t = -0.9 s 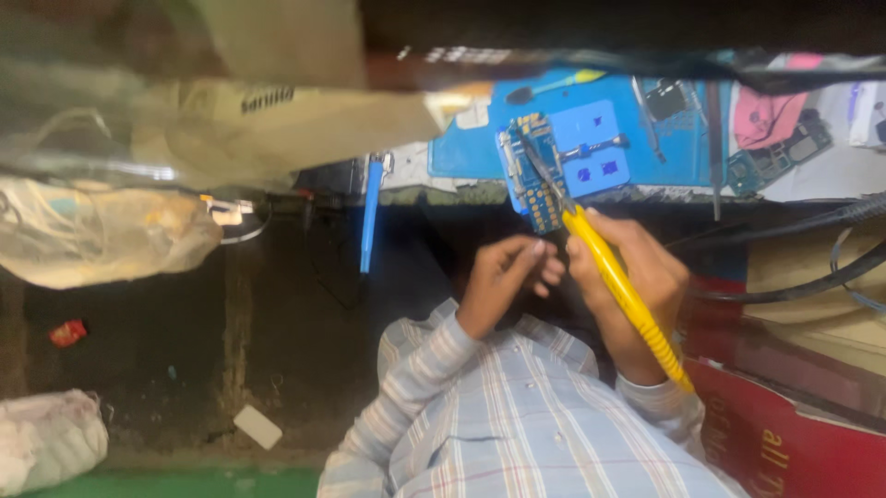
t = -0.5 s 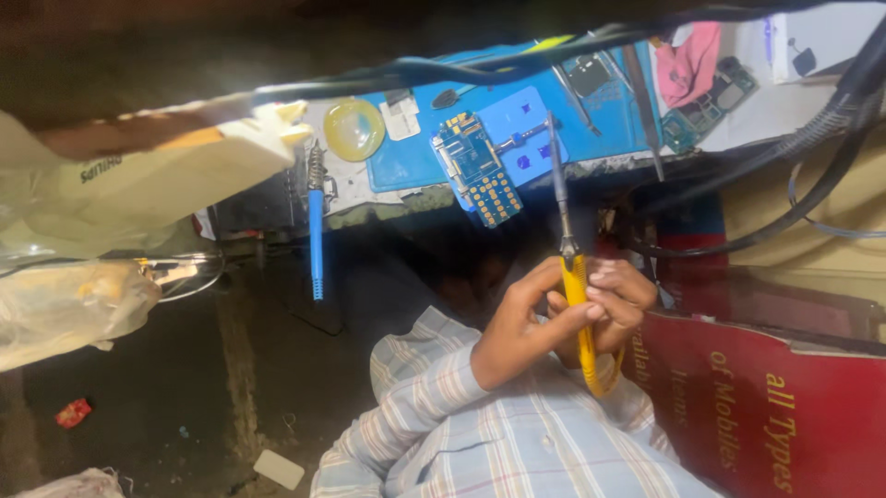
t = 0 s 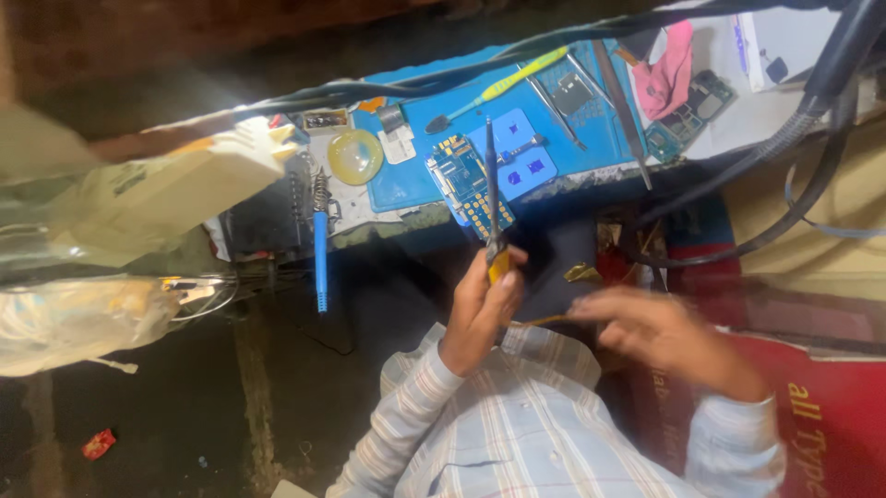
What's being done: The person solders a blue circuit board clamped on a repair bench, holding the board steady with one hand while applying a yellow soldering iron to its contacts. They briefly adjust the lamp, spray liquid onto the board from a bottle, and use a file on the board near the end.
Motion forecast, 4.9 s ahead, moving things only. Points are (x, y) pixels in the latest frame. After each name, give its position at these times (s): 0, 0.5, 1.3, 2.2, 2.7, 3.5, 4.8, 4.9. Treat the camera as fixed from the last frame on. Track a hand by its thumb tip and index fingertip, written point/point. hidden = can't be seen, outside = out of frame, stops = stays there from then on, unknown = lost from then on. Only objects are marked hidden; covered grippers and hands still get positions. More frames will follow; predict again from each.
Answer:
yellow soldering iron: (496, 253) (493, 285) (476, 276) (500, 276) (572, 243) (564, 216) (546, 220) (546, 220)
pink cloth: (664, 75) (670, 48) (452, 158) (565, 90) stops
flat metal file: (622, 111) (622, 111) (622, 111) (622, 111) (636, 113) (740, 254) (584, 162) (609, 188)
left hand: (510, 275)/(520, 269) (492, 311)/(497, 323) (500, 290)/(498, 301) (507, 293)/(513, 297) (570, 253)/(580, 256) (569, 213)/(569, 232) (553, 211)/(551, 231) (553, 210)/(549, 233)
right hand: (602, 331)/(581, 308) (667, 63)/(682, 20) (496, 166)/(473, 153) (632, 99)/(640, 70) (654, 126)/(661, 114) (720, 278)/(680, 268) (597, 233)/(603, 205) (605, 246)/(612, 219)

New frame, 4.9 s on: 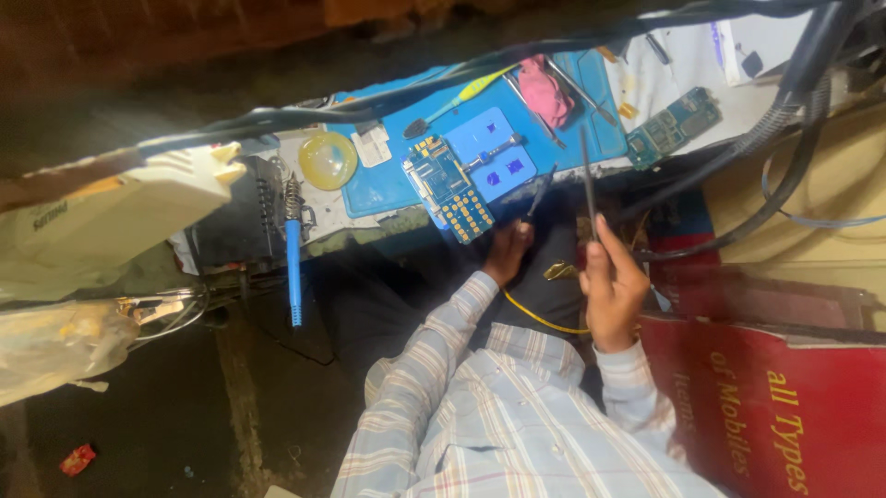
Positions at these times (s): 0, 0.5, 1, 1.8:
flat metal file: (590, 187) (564, 144) (561, 136) (567, 172)
right hand: (588, 243)/(593, 215) (580, 209)/(584, 179) (578, 198)/(582, 168) (582, 229)/(586, 201)

